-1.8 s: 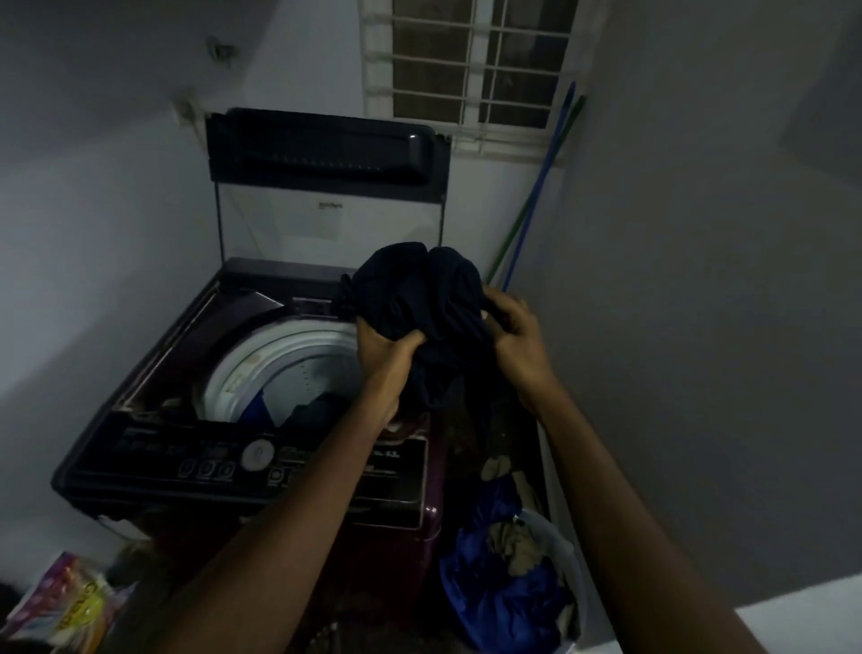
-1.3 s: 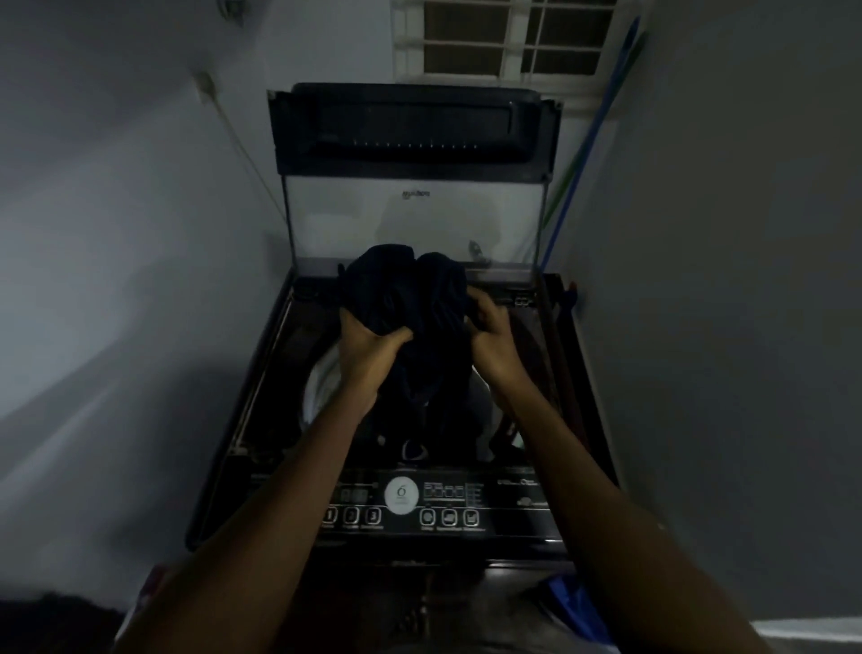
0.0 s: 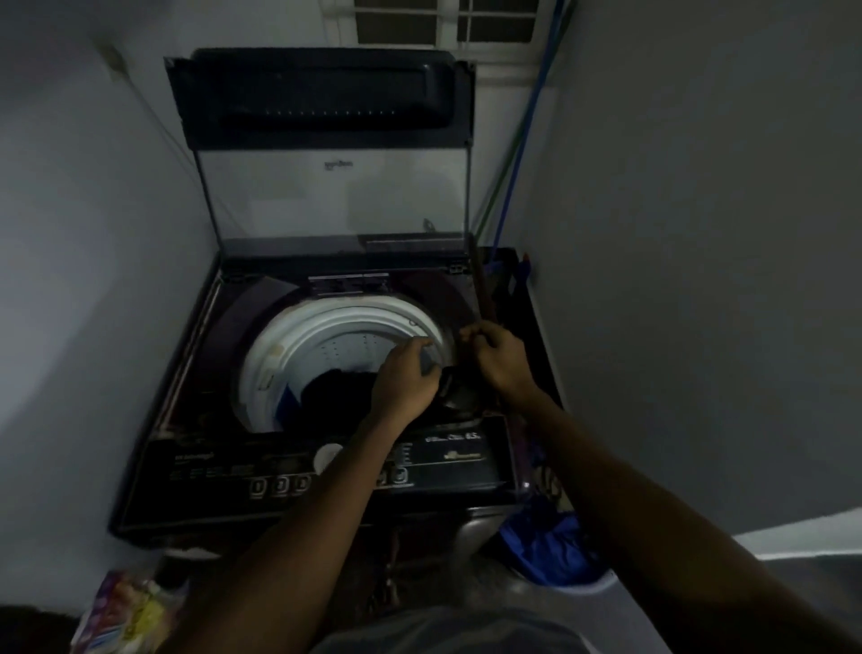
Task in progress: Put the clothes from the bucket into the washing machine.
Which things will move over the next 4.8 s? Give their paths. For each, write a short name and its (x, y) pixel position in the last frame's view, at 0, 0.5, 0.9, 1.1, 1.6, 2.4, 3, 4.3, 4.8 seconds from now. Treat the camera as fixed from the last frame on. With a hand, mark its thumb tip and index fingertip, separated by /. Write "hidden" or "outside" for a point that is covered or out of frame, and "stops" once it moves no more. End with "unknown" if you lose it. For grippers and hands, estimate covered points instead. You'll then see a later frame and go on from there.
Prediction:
khaki garment with orange patch: (572, 487) (572, 487) (572, 487) (572, 487) (565, 481) (617, 476) (670, 438) (651, 342) (602, 383)
left hand: (436, 361)/(433, 338) (594, 422)/(585, 395) (611, 457)/(604, 435) (598, 476)/(593, 456) (556, 511)/(555, 495) (606, 495)/(588, 455) (664, 418)/(646, 412) (692, 425)/(670, 398) (636, 347)/(646, 327)
right hand: (479, 337)/(463, 337) (618, 407)/(600, 405) (649, 441)/(638, 454) (642, 467)/(633, 473) (584, 492)/(580, 481) (647, 461)/(636, 450) (771, 415)/(764, 415) (725, 298)/(711, 279) (707, 432)/(708, 370)

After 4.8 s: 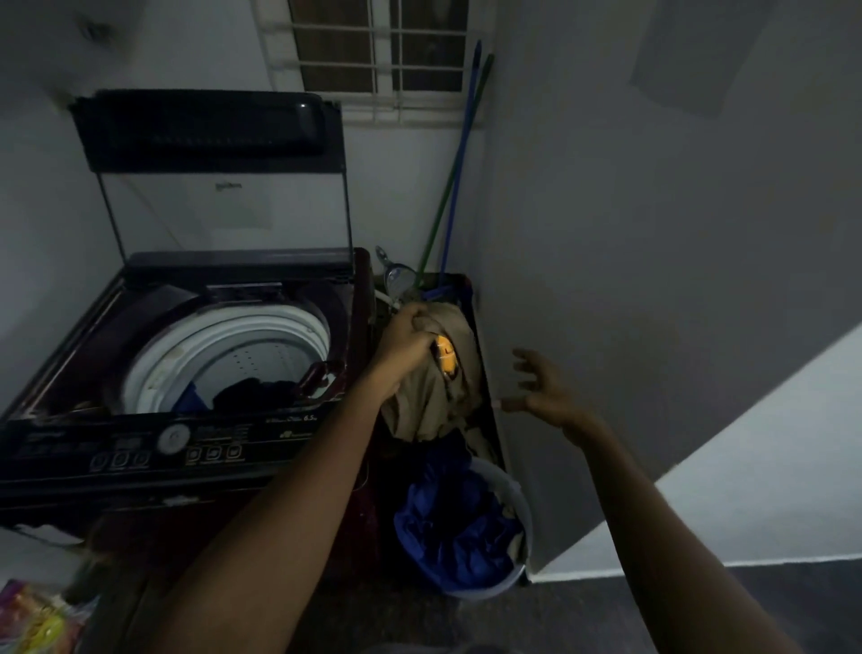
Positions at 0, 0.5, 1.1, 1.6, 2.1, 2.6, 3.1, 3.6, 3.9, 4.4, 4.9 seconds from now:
khaki garment with orange patch: (434, 371) (417, 340) (352, 336) (284, 327) (266, 386) stops
royal blue satin cloth: (455, 523) (455, 523) (455, 523) (455, 523) (455, 523) (455, 523) (455, 523) (455, 523) (455, 523) (453, 521) (460, 505)
left hand: (433, 331)/(443, 314) (409, 329)/(398, 306) (344, 331)/(341, 306) (249, 328)/(251, 303) (227, 330)/(234, 305) (257, 335)/(264, 322) (390, 363)/(394, 349) (457, 453)/(458, 436) (449, 504)/(449, 495) (426, 519)/(409, 492) (449, 495)/(449, 500)
right hand: (491, 405)/(511, 355) (422, 322)/(449, 293) (365, 314)/(372, 295) (274, 327)/(289, 307) (279, 340)/(284, 323) (307, 329)/(298, 319) (422, 357)/(418, 350) (495, 444)/(492, 438) (492, 501)/(486, 492) (472, 546)/(474, 515) (476, 523)/(472, 512)

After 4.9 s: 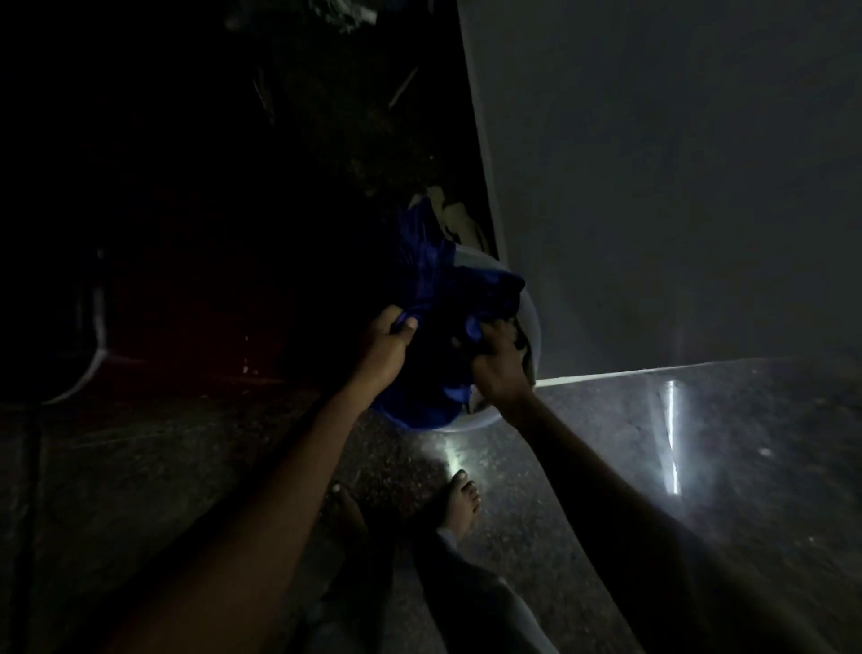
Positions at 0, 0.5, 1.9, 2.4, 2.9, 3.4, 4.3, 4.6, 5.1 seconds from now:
royal blue satin cloth: (438, 330) (512, 361) hidden hidden hidden hidden hidden hidden hidden
left hand: (418, 318)/(418, 326) (519, 164)/(542, 181) unknown
right hand: (464, 355)/(458, 338) (546, 267)/(554, 230) outside unknown

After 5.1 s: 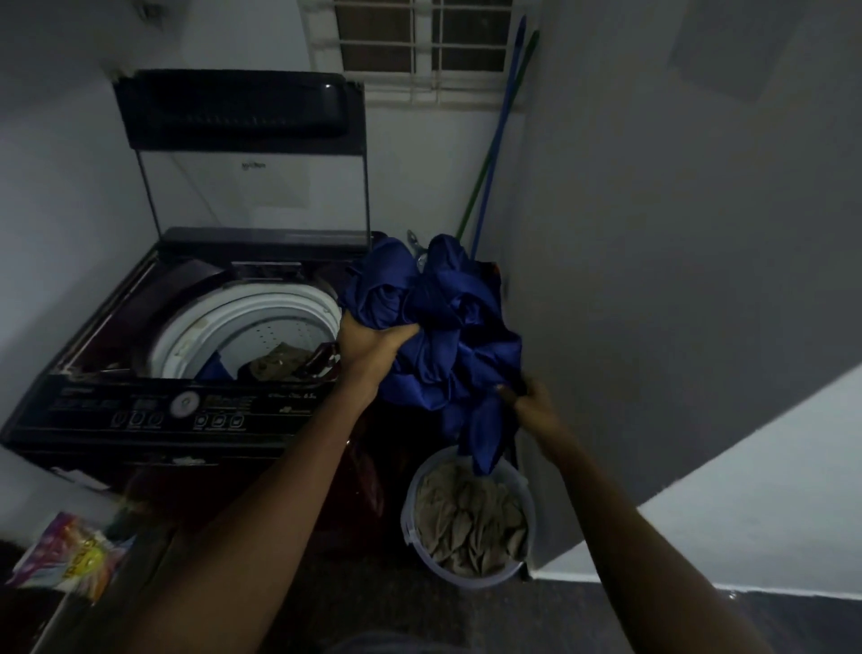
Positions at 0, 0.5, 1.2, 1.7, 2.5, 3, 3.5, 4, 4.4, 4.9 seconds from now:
royal blue satin cloth: (438, 337) (362, 289) (238, 301) (226, 370) hidden hidden hidden hidden hidden hidden
large beige cloth: (470, 519) (470, 519) (470, 519) (470, 519) (470, 519) (470, 519) (470, 519) (470, 519) (478, 513) (492, 491)
left hand: (419, 320)/(381, 294) (355, 289)/(330, 270) (235, 300)/(227, 283) (245, 330)/(251, 311) (380, 355)/(376, 331) (437, 415)/(435, 389) (452, 459)/(450, 435) (473, 516)/(472, 495) (467, 539)/(465, 521) (485, 485)/(488, 471)
right hand: (495, 387)/(493, 383) (418, 265)/(393, 266) (268, 285)/(265, 286) (286, 323)/(293, 320) (402, 352)/(398, 347) (472, 415)/(467, 410) (503, 460)/(499, 458) (515, 536)/(515, 528) (515, 532)/(518, 535) (511, 472)/(503, 469)

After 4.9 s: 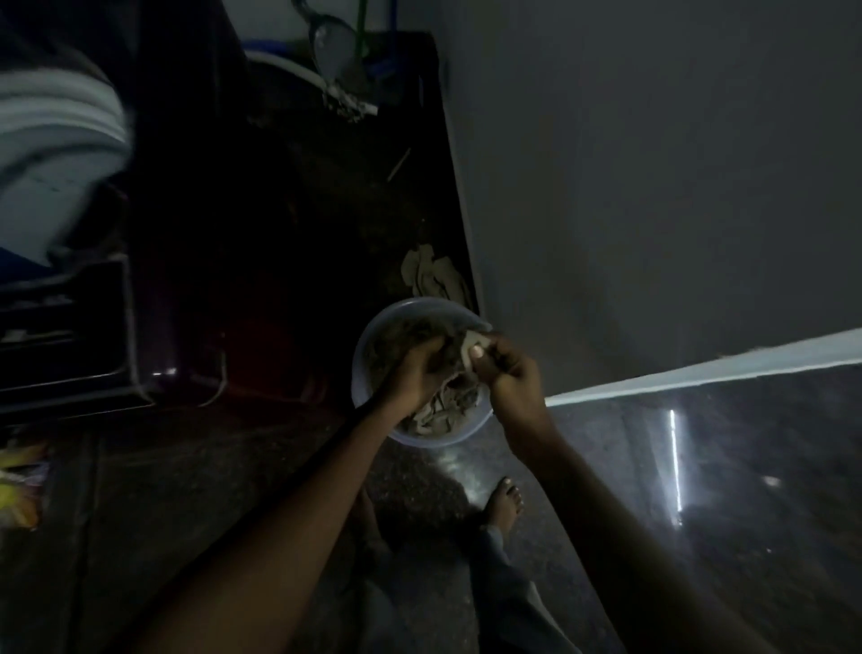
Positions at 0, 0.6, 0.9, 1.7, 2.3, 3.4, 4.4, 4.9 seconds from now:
large beige cloth: (451, 371) (461, 272) (389, 314) (362, 191) (381, 289) (395, 257) (366, 176) (387, 223)
left hand: (441, 366)/(443, 345) (444, 214)/(481, 164) (279, 237)/(308, 208) outside (387, 42)/(384, 15) outside outside outside
right hand: (475, 353)/(463, 349) (422, 346)/(448, 316) (472, 279)/(455, 270) (390, 310)/(433, 199) (424, 211)/(414, 195) (592, 30)/(564, 5) (397, 192)/(445, 82) (462, 191)/(464, 216)

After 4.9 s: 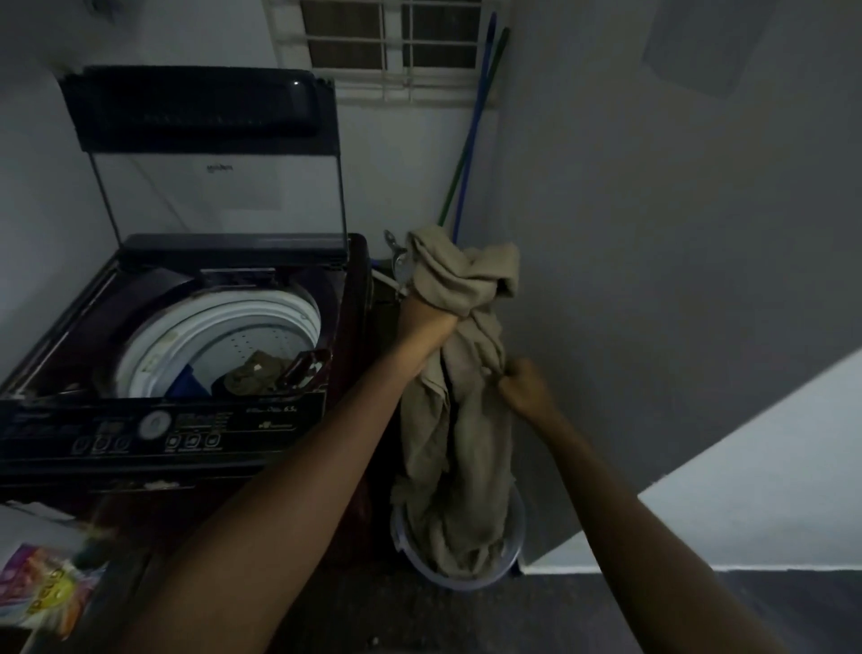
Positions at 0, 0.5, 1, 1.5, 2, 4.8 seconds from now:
large beige cloth: (461, 384) (465, 323) (493, 367) (463, 364) (438, 332) (214, 340)
left hand: (463, 289)/(459, 292) (480, 198)/(461, 198) (463, 329)/(462, 292) (462, 266)/(447, 264) (391, 261)/(371, 243) (217, 346)/(205, 338)
right hand: (498, 373)/(499, 385) (439, 390)/(460, 367) (548, 283)/(525, 263) (479, 337)/(495, 278) (537, 326)/(526, 313) (244, 357)/(253, 356)

